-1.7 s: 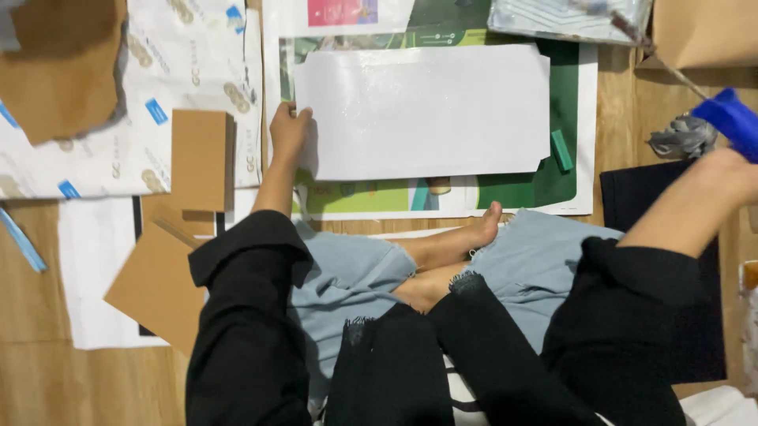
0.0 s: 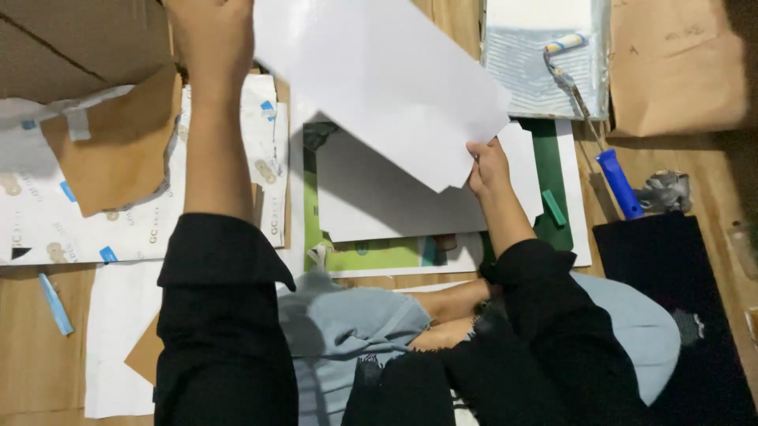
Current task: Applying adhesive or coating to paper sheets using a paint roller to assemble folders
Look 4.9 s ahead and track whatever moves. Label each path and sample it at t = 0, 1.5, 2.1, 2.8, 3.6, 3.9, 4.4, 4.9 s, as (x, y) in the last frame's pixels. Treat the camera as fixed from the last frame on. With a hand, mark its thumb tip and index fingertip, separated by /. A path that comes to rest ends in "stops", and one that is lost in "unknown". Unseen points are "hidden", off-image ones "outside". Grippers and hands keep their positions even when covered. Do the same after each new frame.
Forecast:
paint roller with blue handle: (608, 161) (605, 134) (565, 111) (548, 86) (541, 123) (569, 132) (562, 203) (564, 170)
white paper sheet with notched corners: (379, 77) (411, 103) stops
right hand: (465, 143)/(475, 121) (612, 166)/(623, 171) (562, 125)/(565, 104) (533, 110)/(539, 97) (535, 147)/(536, 134) (581, 145)/(586, 135) (597, 230)/(617, 205) (613, 224)/(621, 225)

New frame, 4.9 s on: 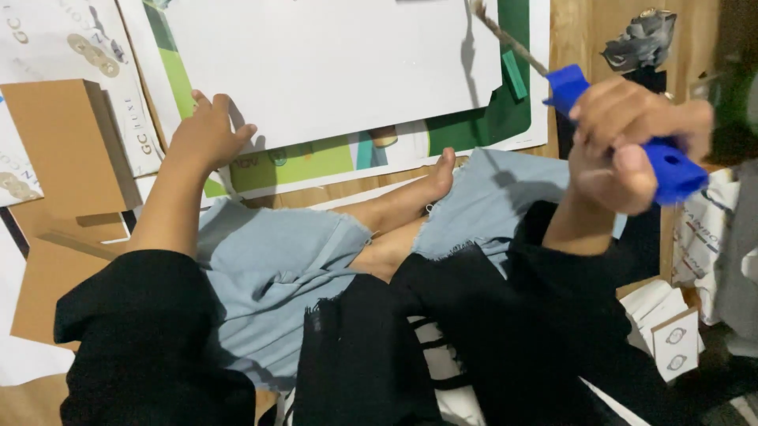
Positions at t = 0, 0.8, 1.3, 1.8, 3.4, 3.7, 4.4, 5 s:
paint roller with blue handle: (567, 88) (558, 117) (564, 70) (611, 120) (562, 194) (495, 123) (476, 90) (503, 134)
left hand: (252, 128)/(224, 110) (254, 129)/(228, 113) (254, 128)/(228, 112) (248, 132)/(226, 110) (249, 132)/(236, 116) (252, 134)/(236, 117) (324, 133)/(327, 122) (303, 127)/(314, 124)
right hand: (611, 157)/(620, 156) (611, 136)/(613, 150) (609, 99)/(607, 110) (680, 139)/(679, 156) (592, 224)/(616, 246) (529, 149)/(536, 161) (520, 115)/(527, 129) (551, 149)/(562, 167)

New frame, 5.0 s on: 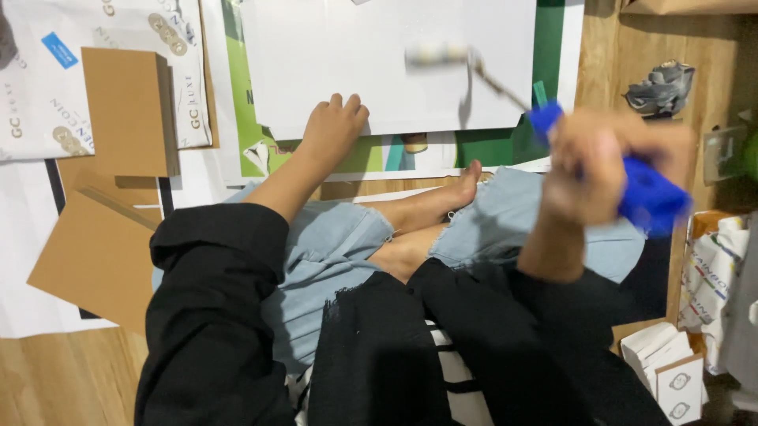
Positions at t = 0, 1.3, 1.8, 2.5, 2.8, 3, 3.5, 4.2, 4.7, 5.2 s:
paint roller with blue handle: (546, 120) (392, 109) (316, 60) (386, 89) (371, 83) (394, 119) (454, 184) (486, 229) (503, 209) (538, 232)
left hand: (339, 122)/(350, 121) (311, 161)/(294, 141) (319, 142)/(293, 105) (321, 138)/(298, 119) (328, 137)/(306, 133) (316, 128)/(297, 129) (326, 134)/(331, 135) (343, 163)/(349, 147) (367, 160)/(381, 150) (386, 145)/(387, 151)
right hand: (589, 135)/(599, 150) (422, 132)/(437, 141) (347, 86)/(354, 93) (422, 101)/(434, 122) (406, 126)/(419, 139) (426, 131)/(442, 156) (492, 229)/(508, 236) (506, 291)/(510, 295) (522, 281)/(526, 273) (571, 279)/(582, 291)

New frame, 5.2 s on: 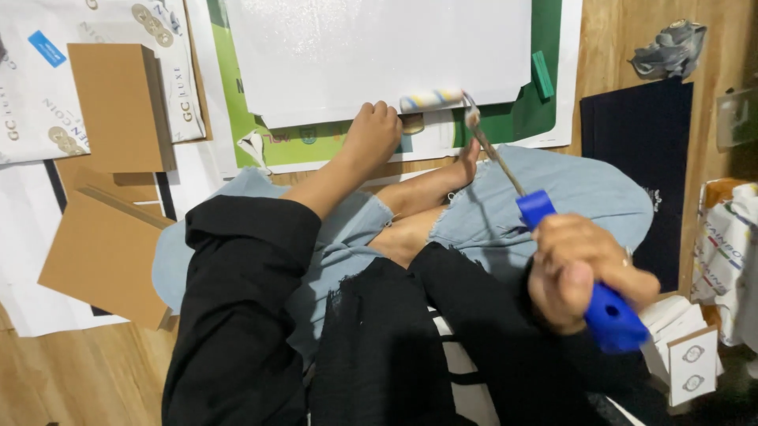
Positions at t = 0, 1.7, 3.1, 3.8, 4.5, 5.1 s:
paint roller with blue handle: (535, 208) (615, 74) (262, 133) (247, 56) (408, 120) (394, 116)
left hand: (382, 129)/(384, 136) (203, 46)/(211, 54) (148, 40)/(175, 33) (214, 42)/(235, 65) (193, 39)/(212, 55) (215, 36)/(222, 56)
right hand: (570, 255)/(583, 267) (710, 36)/(697, 57) (289, 190)/(299, 161) (271, 74)/(274, 73) (458, 152)/(468, 148) (422, 150)/(434, 156)

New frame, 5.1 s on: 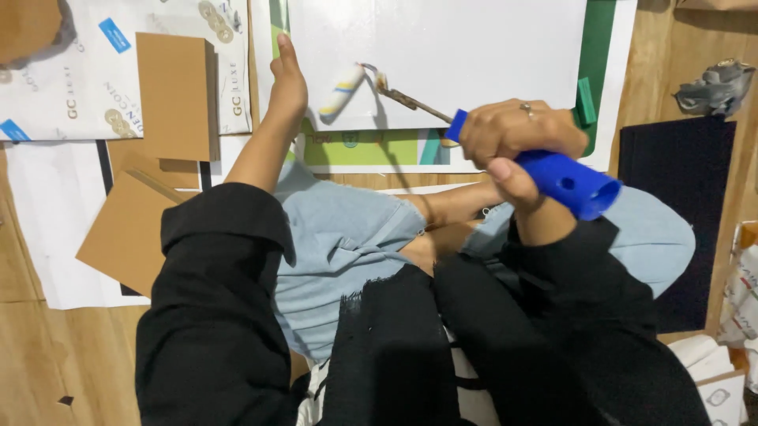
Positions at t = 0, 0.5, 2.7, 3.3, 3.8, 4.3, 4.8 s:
paint roller with blue handle: (462, 127) (694, 135) hidden hidden (746, 114) outside outside
left hand: (278, 36)/(275, 56) (282, 50)/(267, 68) (283, 46)/(286, 67) (280, 48)/(293, 70) (283, 45)/(284, 63) (282, 49)/(281, 54) (284, 52)/(283, 52)
right hand: (489, 162)/(496, 169) (712, 119)/(685, 111) unknown

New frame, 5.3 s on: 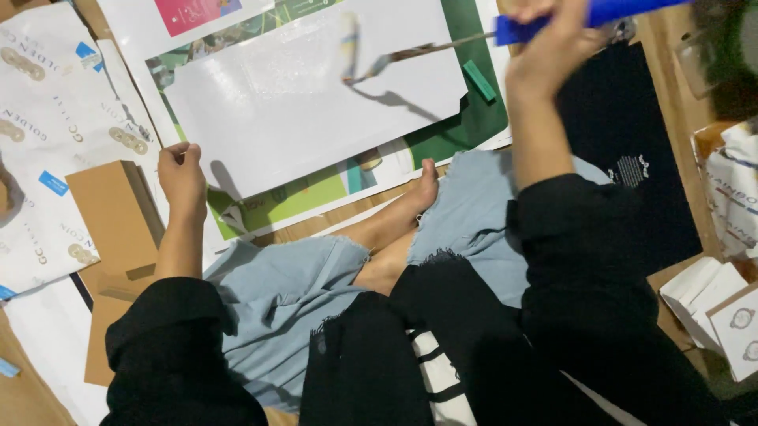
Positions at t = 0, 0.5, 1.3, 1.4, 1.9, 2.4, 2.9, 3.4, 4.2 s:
paint roller with blue handle: (509, 31) (647, 77) outside outside (502, 24) stops
white paper sheet with notched corners: (317, 97) (317, 97) (321, 84) (315, 85) (329, 83) (331, 82) (335, 79) (343, 75) (350, 79)
left hand: (190, 147)/(188, 145) (186, 146)/(183, 146) (200, 128)/(187, 127) (202, 127)/(190, 123) (228, 119)/(221, 106) (230, 119)/(225, 105) (230, 117)/(226, 107) (221, 116)/(218, 110) (249, 121)/(228, 101)
right hand: outside/(563, 2) (750, 30)/(708, 60) outside (594, 6)/(584, 15) (306, 134)/(315, 130) (260, 162)/(271, 152) (264, 157)/(267, 158) (281, 135)/(285, 136) (293, 142)/(295, 141)

